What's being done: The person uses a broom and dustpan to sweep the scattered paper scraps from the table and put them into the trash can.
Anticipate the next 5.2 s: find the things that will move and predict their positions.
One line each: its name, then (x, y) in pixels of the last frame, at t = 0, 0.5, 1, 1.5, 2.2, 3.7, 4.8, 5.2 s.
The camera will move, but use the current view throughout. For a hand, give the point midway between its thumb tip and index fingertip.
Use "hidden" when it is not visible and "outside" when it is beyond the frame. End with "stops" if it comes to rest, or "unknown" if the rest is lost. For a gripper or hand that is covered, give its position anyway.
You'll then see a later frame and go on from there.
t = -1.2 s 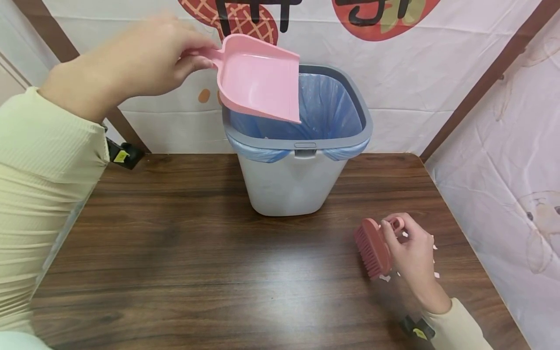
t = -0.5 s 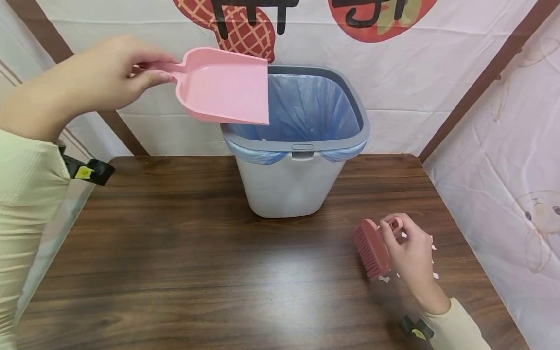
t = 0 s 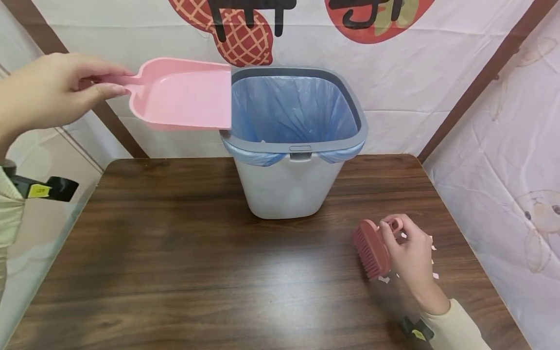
pink dustpan: (181, 94) (143, 104) (140, 142) (160, 185) (194, 224) (245, 264) (254, 263) (254, 264)
reddish-pink hand brush: (373, 247) (373, 247) (371, 246) (371, 245) (371, 245) (371, 245) (387, 237) (409, 237)
left hand: (116, 85) (80, 92) (79, 133) (107, 184) (151, 222) (205, 258) (215, 259) (215, 258)
right hand: (371, 222) (370, 222) (368, 221) (368, 220) (369, 220) (368, 219) (394, 211) (415, 212)

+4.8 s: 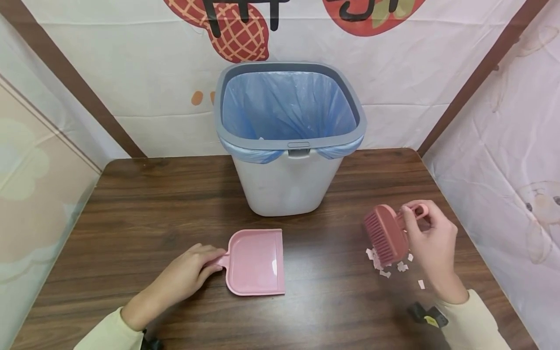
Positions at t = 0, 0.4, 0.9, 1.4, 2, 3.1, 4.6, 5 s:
reddish-pink hand brush: (388, 233) (409, 233) (412, 240) (394, 243) (370, 242) (339, 218) (357, 248) (365, 277)
pile of pink paper scraps: (382, 261) (382, 261) (382, 261) (379, 251) (357, 252) (342, 258) stops
right hand: (394, 207) (416, 207) (412, 215) (390, 220) (364, 219) (339, 216) (356, 239) (355, 259)

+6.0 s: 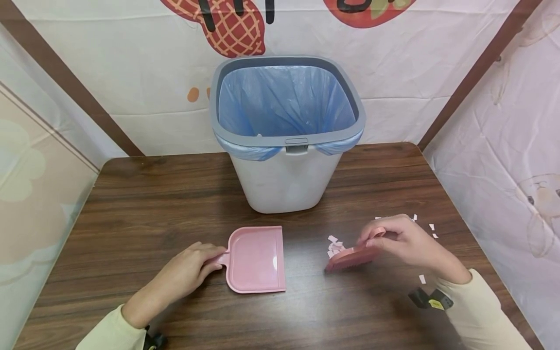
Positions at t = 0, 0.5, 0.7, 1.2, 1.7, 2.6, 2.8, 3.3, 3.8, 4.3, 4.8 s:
reddish-pink hand brush: (353, 256) (379, 226) (384, 224) (379, 229) (360, 237) (341, 232) (342, 235) (367, 237) (366, 240) (355, 236) (345, 237)
right hand: (352, 242) (375, 208) (375, 209) (370, 215) (352, 221) (341, 231) (344, 231) (359, 217) (350, 222) (337, 223) (328, 225)

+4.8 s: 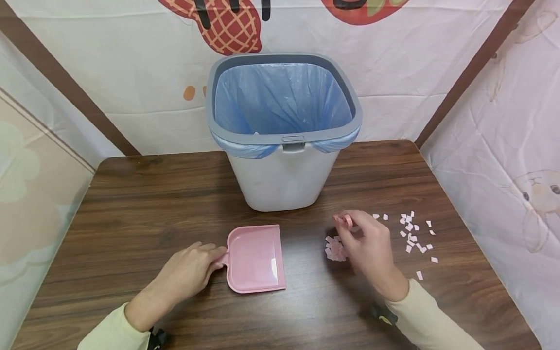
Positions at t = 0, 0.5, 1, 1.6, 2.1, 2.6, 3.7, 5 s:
reddish-pink hand brush: (343, 234) (328, 234) (312, 236) (297, 238) (288, 246) (283, 249) (289, 244) (296, 248)
pile of pink paper scraps: (335, 249) (323, 250) (307, 250) (294, 254) (283, 256) (276, 262) (262, 269) (262, 269)
right hand: (326, 222) (313, 223) (297, 223) (280, 225) (269, 227) (264, 231) (278, 220) (281, 223)

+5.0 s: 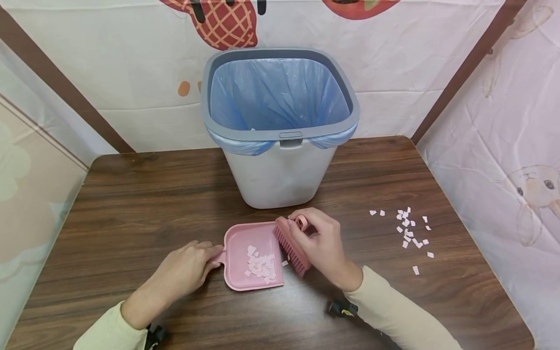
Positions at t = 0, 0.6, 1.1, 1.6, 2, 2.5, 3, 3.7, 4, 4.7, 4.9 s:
reddish-pink hand brush: (293, 245) (306, 251) (308, 248) (308, 243) (307, 244) (293, 248) (282, 250) (303, 245) (305, 254) (308, 238) (306, 245)
right hand: (278, 220) (289, 219) (290, 220) (289, 220) (286, 223) (271, 228) (270, 226) (289, 214) (286, 220) (290, 217) (284, 223)

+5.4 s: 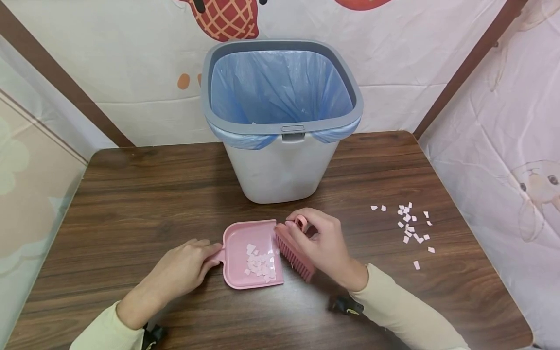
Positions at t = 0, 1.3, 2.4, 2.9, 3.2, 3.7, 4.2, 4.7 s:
pink dustpan: (249, 254) (250, 254) (250, 254) (249, 249) (244, 248) (220, 239) (194, 223) (166, 201)
reddish-pink hand brush: (296, 250) (336, 232) (380, 225) stops
pile of pink paper scraps: (259, 262) (259, 262) (259, 262) (261, 258) (256, 256) (235, 247) (210, 229) (183, 206)
left hand: (211, 254) (210, 255) (210, 254) (209, 253) (203, 253) (177, 248) (148, 236) (114, 217)
right hand: (277, 223) (331, 203) (384, 195) stops

